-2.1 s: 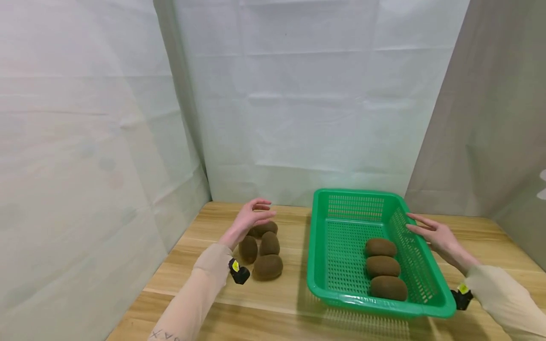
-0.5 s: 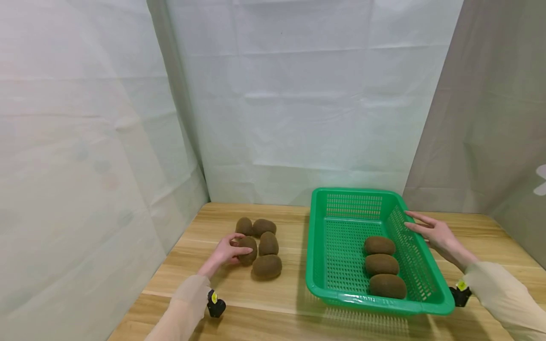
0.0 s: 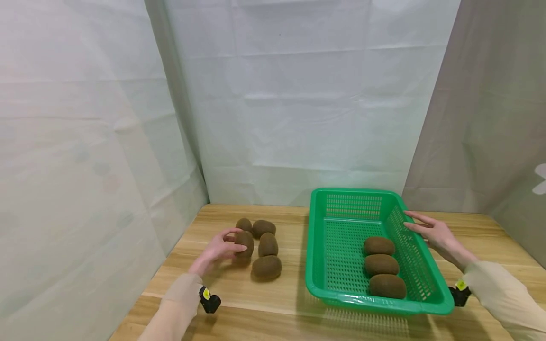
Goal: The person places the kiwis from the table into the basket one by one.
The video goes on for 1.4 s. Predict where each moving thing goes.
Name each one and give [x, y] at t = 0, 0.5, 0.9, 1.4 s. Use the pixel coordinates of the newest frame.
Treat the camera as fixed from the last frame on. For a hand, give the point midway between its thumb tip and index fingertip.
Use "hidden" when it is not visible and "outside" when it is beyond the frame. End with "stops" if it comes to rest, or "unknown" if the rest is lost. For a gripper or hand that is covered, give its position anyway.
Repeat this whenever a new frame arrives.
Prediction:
brown kiwi: [244, 244] [251, 234] [270, 227] [300, 228]
left hand: [235, 240] [241, 228] [261, 224] [293, 224]

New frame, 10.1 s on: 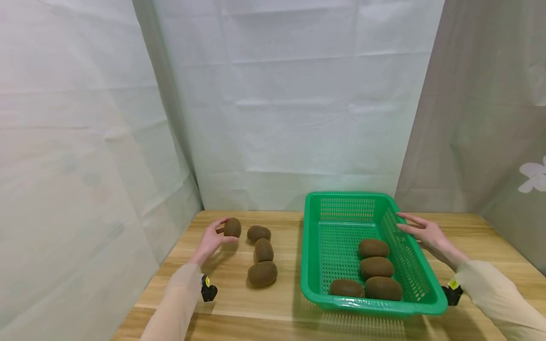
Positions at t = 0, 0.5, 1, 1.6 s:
brown kiwi: [232, 228] [245, 226] [253, 223] [276, 219]
left hand: [224, 229] [236, 226] [245, 223] [265, 218]

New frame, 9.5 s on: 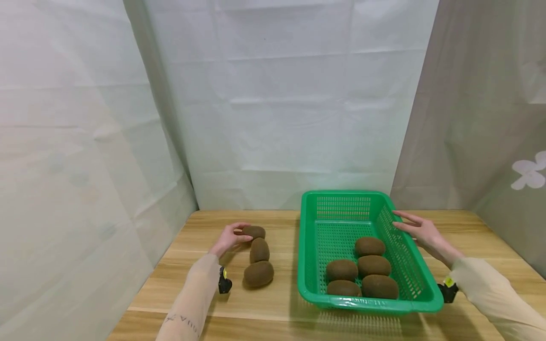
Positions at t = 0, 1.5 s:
brown kiwi: [253, 233] [296, 195]
left hand: [241, 232] [282, 194]

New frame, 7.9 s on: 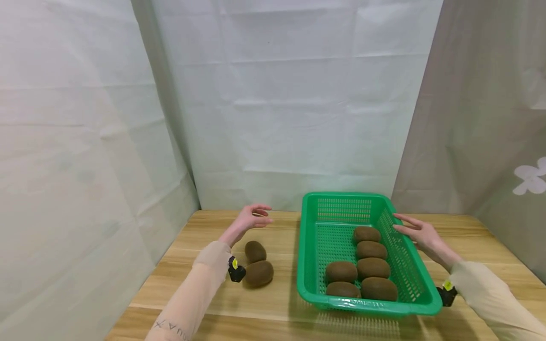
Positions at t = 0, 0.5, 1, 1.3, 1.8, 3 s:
brown kiwi: [255, 252] [255, 252] [255, 252] [255, 252] [256, 250] [269, 220]

